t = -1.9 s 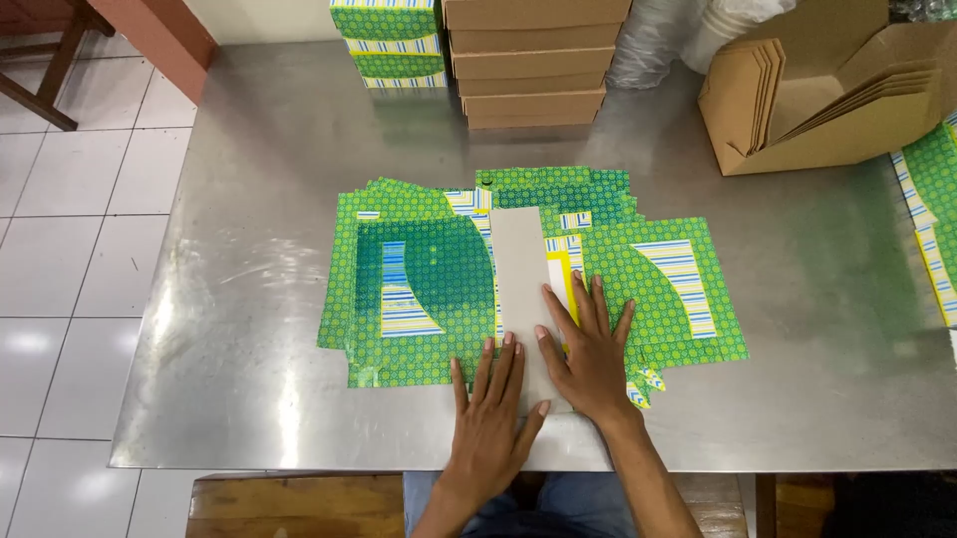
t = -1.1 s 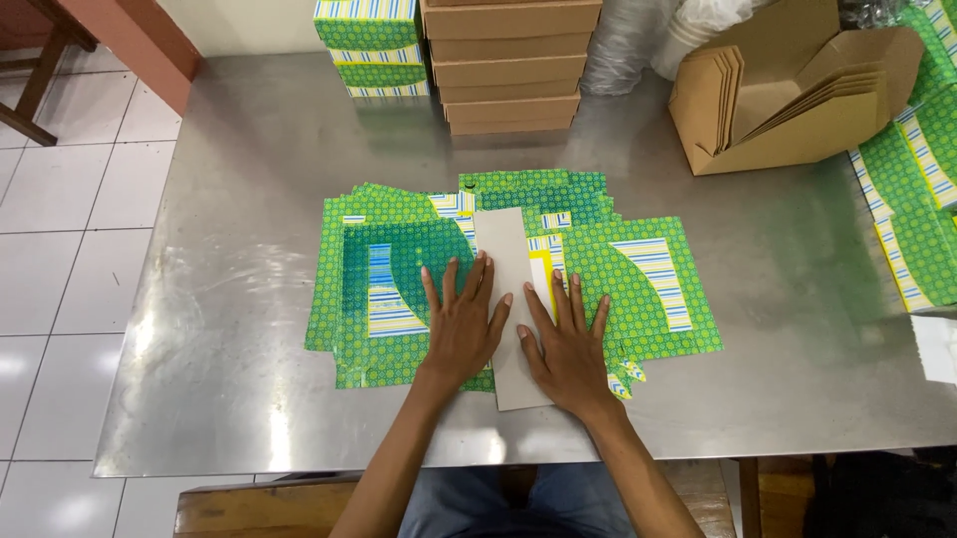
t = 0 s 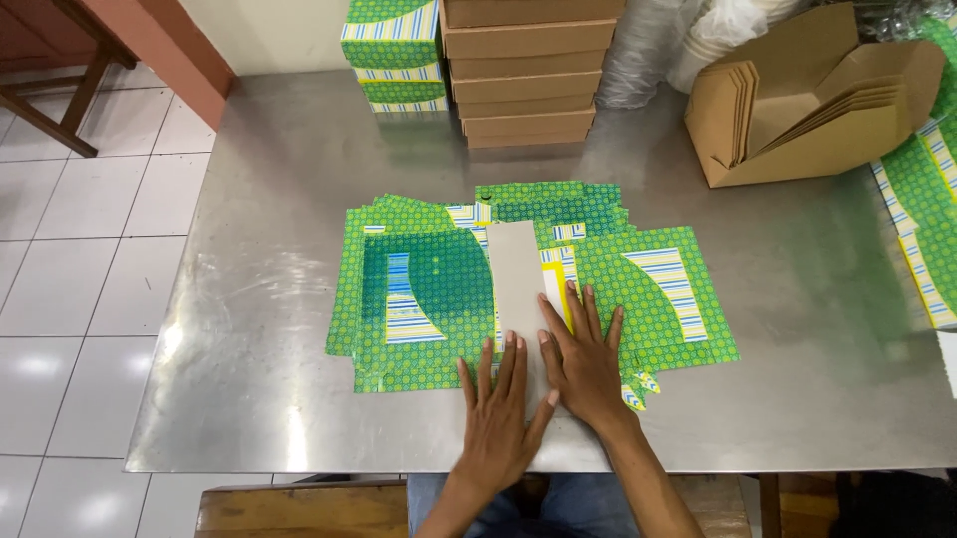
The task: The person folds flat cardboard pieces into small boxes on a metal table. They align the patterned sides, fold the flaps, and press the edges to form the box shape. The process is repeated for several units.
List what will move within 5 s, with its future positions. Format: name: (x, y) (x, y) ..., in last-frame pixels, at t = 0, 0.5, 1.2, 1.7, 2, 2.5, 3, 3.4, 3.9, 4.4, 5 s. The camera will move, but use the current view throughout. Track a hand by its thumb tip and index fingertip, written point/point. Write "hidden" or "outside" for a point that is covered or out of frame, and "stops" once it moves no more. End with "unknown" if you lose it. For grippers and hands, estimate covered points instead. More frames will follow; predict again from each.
green patterned cardboard box blank: (601, 309) (600, 310) (595, 311) (596, 315) (607, 311) (650, 309) (602, 331) (618, 315) (598, 322) (623, 320) (623, 314)
left hand: (554, 396)/(523, 340) (549, 324)/(517, 284) (557, 314)/(514, 261) (491, 298)/(484, 255) (507, 312)/(514, 264) (537, 348)/(586, 313) (511, 342)/(510, 359) (474, 332)/(486, 348) (492, 408)/(498, 348) (509, 342)/(506, 334) (511, 335)/(506, 310)
right hand: (542, 336)/(540, 295) (544, 335)/(537, 297) (589, 323)/(577, 295) (539, 360)/(522, 348) (559, 337)/(547, 335) (597, 397)/(563, 399) (656, 363)/(637, 350) (739, 338)/(726, 322) (725, 364)/(772, 336) (574, 344)/(596, 297) (557, 361)/(550, 321)

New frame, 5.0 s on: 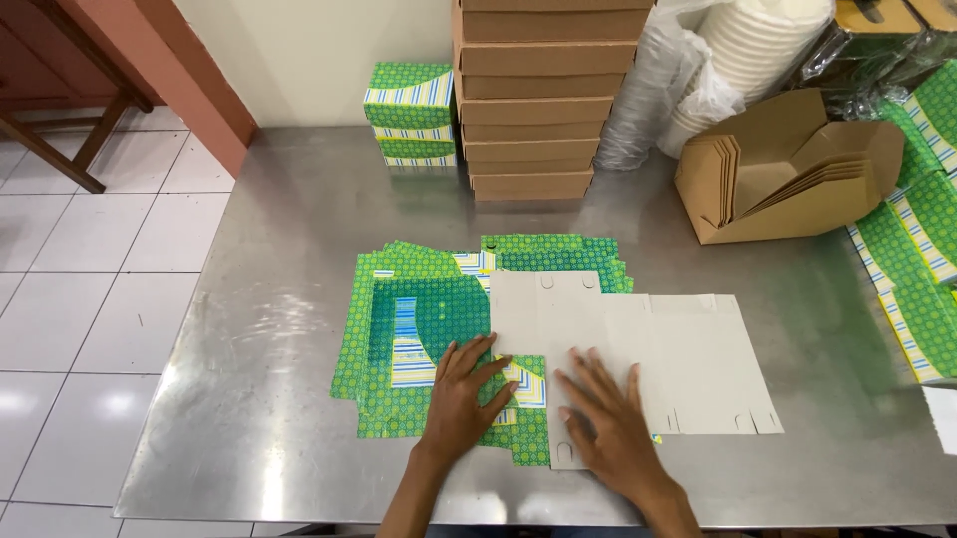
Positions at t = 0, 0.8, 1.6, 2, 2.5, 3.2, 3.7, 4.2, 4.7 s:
right hand: (561, 412)/(554, 371) (505, 445)/(499, 399) (536, 402)/(579, 329) (495, 406)/(555, 320) (541, 394)/(555, 336) (501, 401)/(561, 328) (515, 401)/(557, 331) (540, 401)/(558, 338) (515, 399)/(560, 336)

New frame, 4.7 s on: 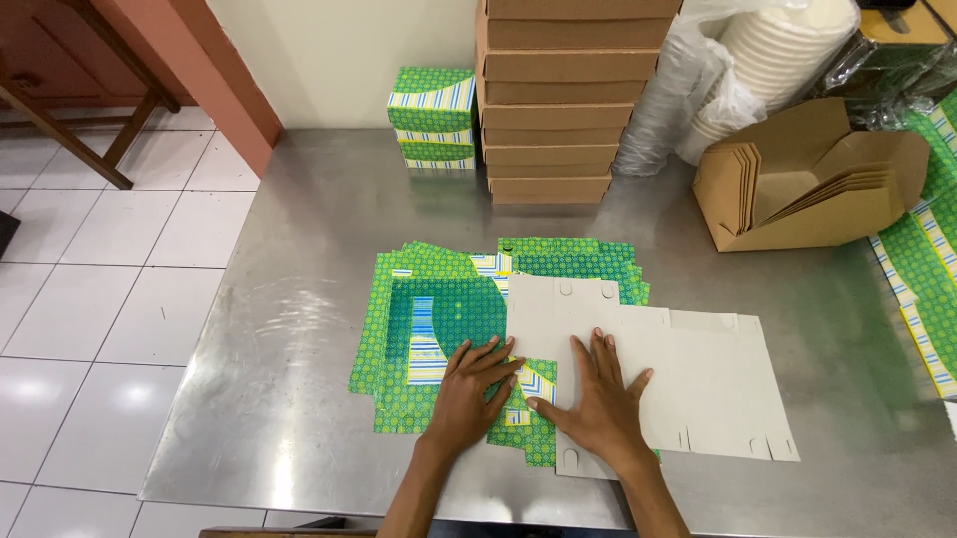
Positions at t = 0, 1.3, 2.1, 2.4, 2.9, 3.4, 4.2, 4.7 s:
green patterned cardboard box blank: (646, 380) (630, 397) (633, 361) (641, 377) (640, 373) (644, 374) (645, 374) (641, 396)
left hand: (514, 380)/(523, 358) (514, 348)/(513, 292) (532, 321)/(528, 310) (541, 340)/(505, 269) (537, 354)/(505, 277) stops
right hand: (529, 399)/(574, 338) (569, 329)/(571, 332) (543, 302)/(544, 267) (540, 317)/(551, 263) (541, 326)/(545, 264) (514, 332)/(535, 266) (544, 336)/(553, 275) (553, 339)/(568, 264)

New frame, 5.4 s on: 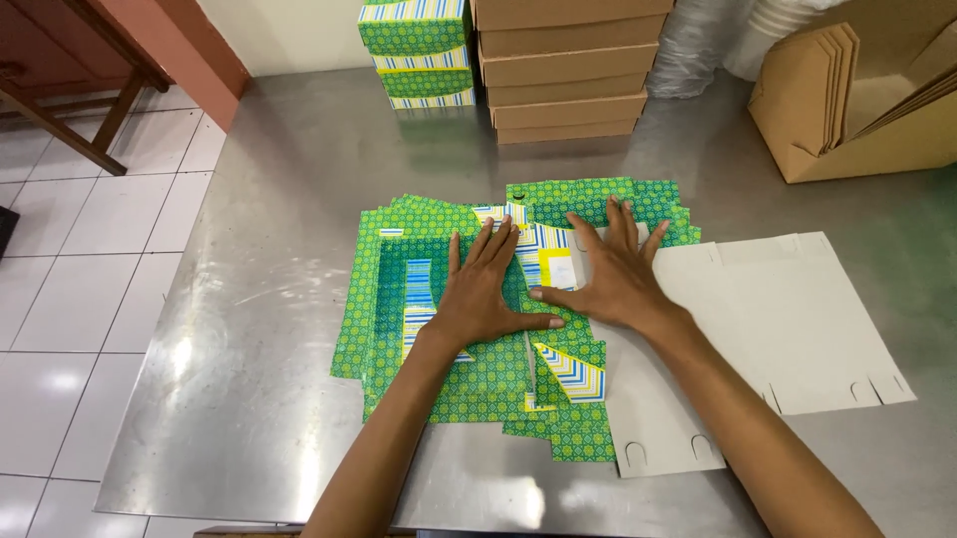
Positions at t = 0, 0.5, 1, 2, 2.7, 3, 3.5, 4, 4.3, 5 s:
green patterned cardboard box blank: (709, 338) (707, 338) (709, 339) (708, 339) (720, 332) (713, 337) (670, 332) (674, 331) (700, 339) (641, 290)
left hand: (562, 323)/(520, 231) (561, 325)/(519, 232) (563, 323)/(520, 231) (562, 322)/(519, 231) (555, 360)/(562, 290) (539, 283)/(541, 283) (497, 234)/(506, 240) (502, 227)/(514, 242) (553, 271)/(554, 243) (507, 251)/(507, 215)
right hand: (527, 296)/(570, 215) (545, 288)/(569, 221) (528, 291)/(576, 220) (545, 290)/(573, 225) (587, 261)/(573, 224) (599, 270)/(574, 224) (547, 330)/(550, 334) (528, 375)/(542, 366) (570, 302)/(568, 266) (614, 247)/(621, 203)

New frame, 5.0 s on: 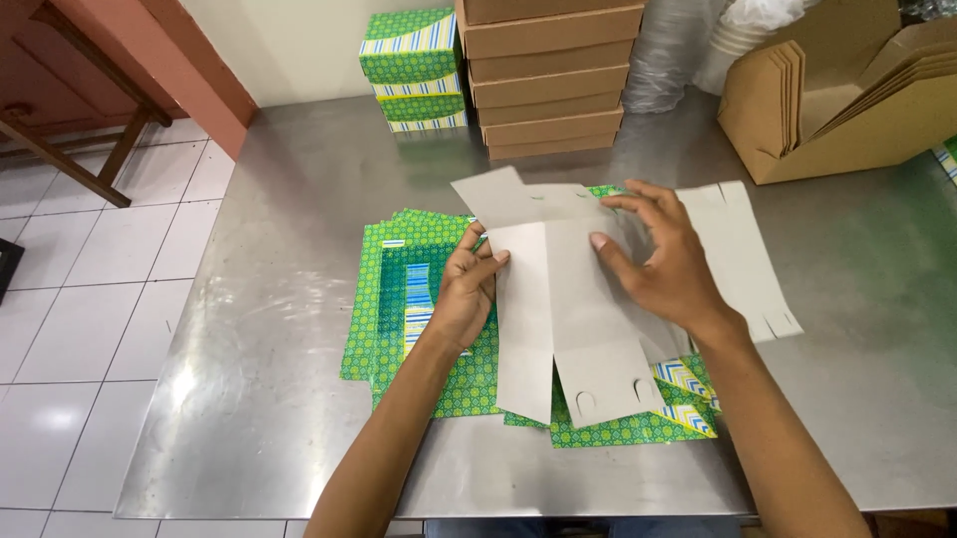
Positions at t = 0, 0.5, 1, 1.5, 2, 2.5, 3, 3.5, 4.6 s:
green patterned cardboard box blank: (625, 284) (623, 281) (606, 298) (650, 300) (667, 289) (647, 264) (644, 258) (649, 256) (624, 246)
left hand: (502, 255)/(500, 222) (526, 278)/(560, 262) (505, 256)/(557, 269) (499, 273)/(506, 219) (582, 371)/(595, 345) (552, 289)/(540, 284) (543, 263)/(521, 240) (534, 264)/(537, 252) (497, 260)/(506, 259)
right hand: (597, 244)/(602, 205) (591, 245)/(590, 206) (544, 277)/(542, 240) (556, 282)/(563, 243) (571, 264)/(580, 225) (581, 276)/(554, 257) (602, 265)/(593, 259) (581, 273)/(582, 275) (588, 295)/(578, 295)

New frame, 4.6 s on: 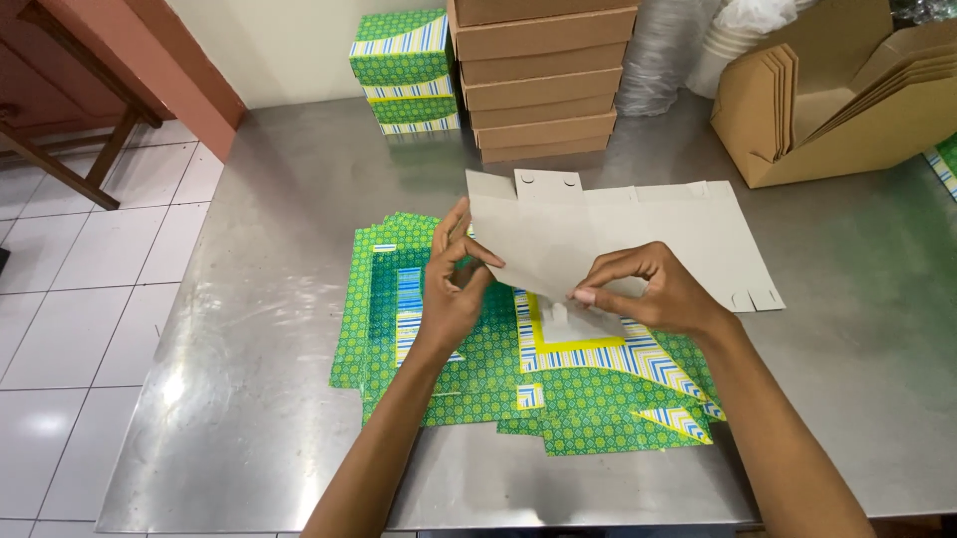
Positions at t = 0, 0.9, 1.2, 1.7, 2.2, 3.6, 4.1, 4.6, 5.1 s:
green patterned cardboard box blank: (616, 251) (578, 311) (556, 322) (561, 332) (603, 337) (611, 338) (607, 335) (609, 309) (585, 322)
left hand: (489, 265)/(497, 264) (461, 275)/(476, 247) (434, 278)/(469, 247) (499, 286)/(520, 290) (583, 342)/(581, 267) (570, 336)/(564, 303) (575, 327)/(545, 267) (547, 298)/(537, 246) (557, 322)/(543, 273)
right hand: (580, 300)/(570, 301) (579, 288)/(581, 265) (575, 309)/(568, 264) (548, 311)/(541, 267) (564, 307)/(555, 248) (560, 294)/(566, 259) (557, 275)/(552, 246) (571, 261)/(561, 222) (551, 291)/(546, 254)

